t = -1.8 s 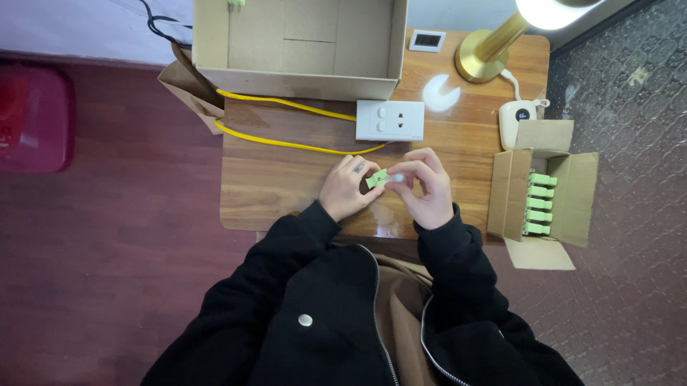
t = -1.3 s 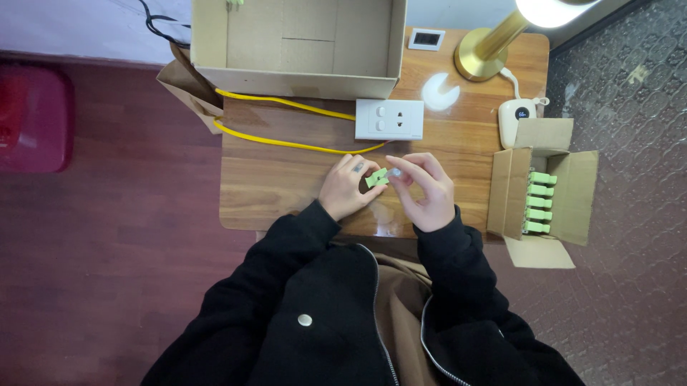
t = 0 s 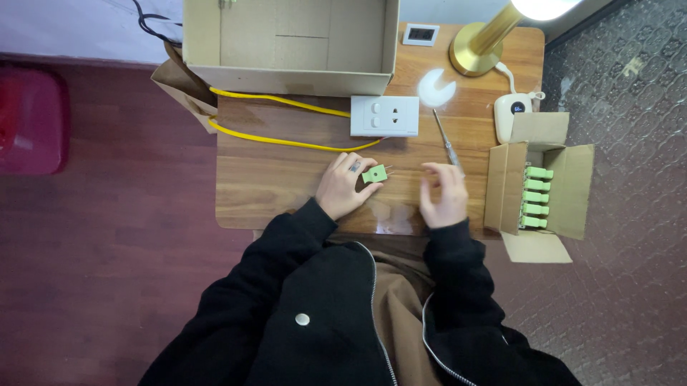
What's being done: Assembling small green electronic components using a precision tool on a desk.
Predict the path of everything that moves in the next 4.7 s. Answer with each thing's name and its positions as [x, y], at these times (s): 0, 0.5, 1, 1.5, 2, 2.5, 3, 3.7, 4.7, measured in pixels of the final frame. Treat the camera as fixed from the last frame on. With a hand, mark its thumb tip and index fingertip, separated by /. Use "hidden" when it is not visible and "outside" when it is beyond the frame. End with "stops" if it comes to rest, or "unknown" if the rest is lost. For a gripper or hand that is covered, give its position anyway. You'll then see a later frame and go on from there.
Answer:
green plug cover: [375, 174] [376, 169] [374, 183] [380, 181] [391, 160] [391, 164] [409, 159] stops
metal plug prong: [389, 167] [391, 167] [391, 171] [391, 175] [391, 179] [391, 179] [391, 180] hidden [403, 165]
right hand: [426, 180]/[423, 166] [404, 180]/[400, 170] [380, 192]/[381, 172] [384, 193]/[387, 173] [400, 170]/[397, 158] [397, 169]/[394, 162] [409, 168]/[411, 162] [392, 180]/[392, 179] [395, 187]/[394, 185]

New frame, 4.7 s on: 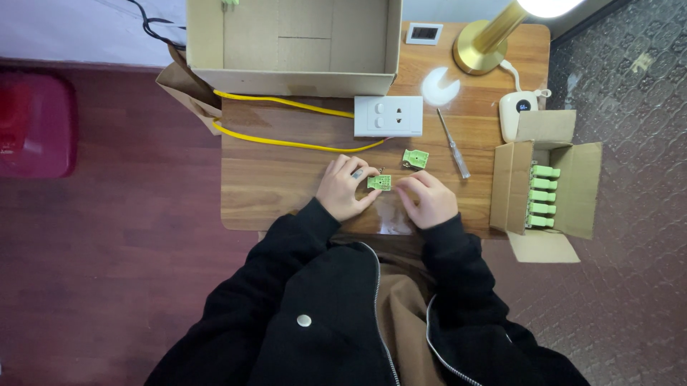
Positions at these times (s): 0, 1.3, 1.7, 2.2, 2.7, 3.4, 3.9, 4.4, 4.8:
yellow cable: [295, 144] [295, 144] [295, 145] [293, 160] stops
metal plug prong: hidden hidden hidden hidden hidden hidden [404, 170] [399, 180] [397, 182]
left hand: [377, 192]/[376, 175] [379, 192]/[377, 174] [367, 152]/[372, 149] [355, 173]/[365, 168] [359, 182]/[366, 176] stops
right hand: [399, 187]/[398, 185] [392, 188]/[393, 175] [387, 191]/[389, 173] [387, 190]/[390, 175] [390, 188]/[391, 172] [390, 186]/[391, 171] [411, 174]/[408, 171] [404, 179]/[404, 179] [404, 181]/[395, 185]

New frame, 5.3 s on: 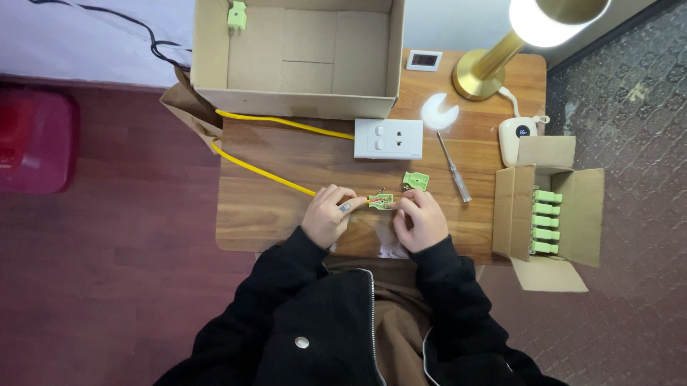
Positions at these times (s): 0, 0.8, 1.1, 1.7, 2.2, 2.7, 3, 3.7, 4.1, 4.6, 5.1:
green plug cover: [415, 180] [415, 180] [415, 180] [415, 180] [415, 180] [415, 180] [415, 178] [411, 184] [409, 184] [379, 203] [380, 204]
metal plug prong: [407, 187] [405, 191] [400, 194] [392, 198] [391, 199] [393, 200] [395, 200] [395, 199] [394, 199] hidden hidden
right hand: [399, 211]/[395, 209] [410, 196]/[410, 194] [406, 197]/[408, 197] [398, 197]/[396, 205] [393, 202]/[396, 206] [393, 198]/[393, 194] [415, 189]/[421, 174] [412, 192]/[419, 176] [408, 194]/[417, 177] [383, 212]/[383, 195] [381, 212]/[388, 202]

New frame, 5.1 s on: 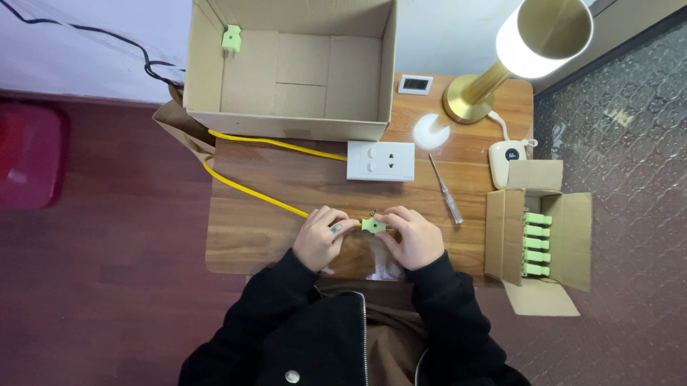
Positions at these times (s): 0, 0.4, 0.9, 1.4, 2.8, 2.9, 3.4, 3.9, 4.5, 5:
left hand: [349, 226]/[355, 225] [370, 234]/[372, 221] [367, 230]/[371, 223] [369, 233]/[369, 232] [371, 216]/[363, 211] [375, 227]/[366, 220] [371, 240]/[365, 231] stops

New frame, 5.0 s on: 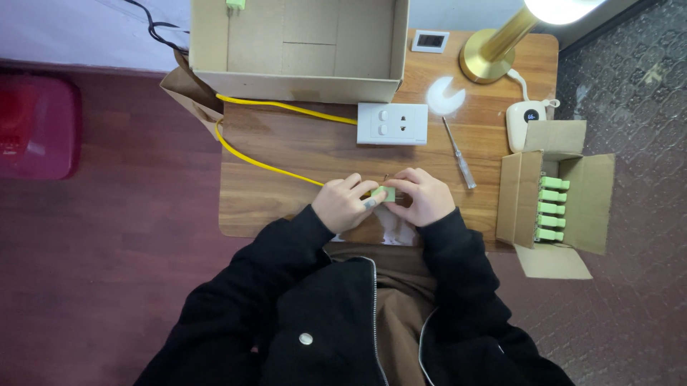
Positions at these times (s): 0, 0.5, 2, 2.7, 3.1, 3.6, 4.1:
clear-handled screwdriver: [458, 153] [458, 153] [458, 153] [458, 156] [465, 164] [403, 190] [404, 189]
green plug base: [383, 195] [386, 189] [373, 170] [371, 165] stops
green plug cover: [383, 193] [386, 187] [375, 170] [371, 164] stops
yellow cable: [290, 174] [290, 175] [282, 185] stops
left hand: [378, 200]/[376, 197] [381, 194]/[379, 183] [377, 182]/[373, 171] [370, 175]/[371, 166] stops
right hand: [385, 201]/[388, 186] [391, 193]/[389, 173] [383, 174]/[386, 174] [463, 174]/[475, 174] [474, 174]/[483, 172] [420, 203]/[417, 196] [419, 200]/[420, 194]

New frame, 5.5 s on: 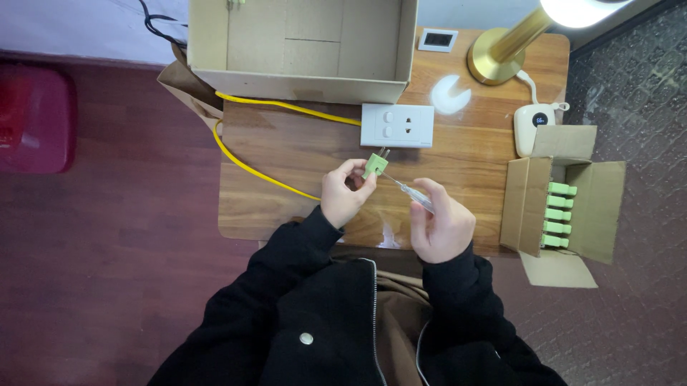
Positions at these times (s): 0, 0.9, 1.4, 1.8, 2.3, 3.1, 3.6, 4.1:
right hand: [415, 204]/[412, 183] [423, 196]/[420, 180] [417, 203]/[421, 198] [423, 199]/[414, 187] [414, 201]/[417, 202] [418, 202]/[422, 196] [414, 197]/[418, 200] [426, 192]/[434, 195]

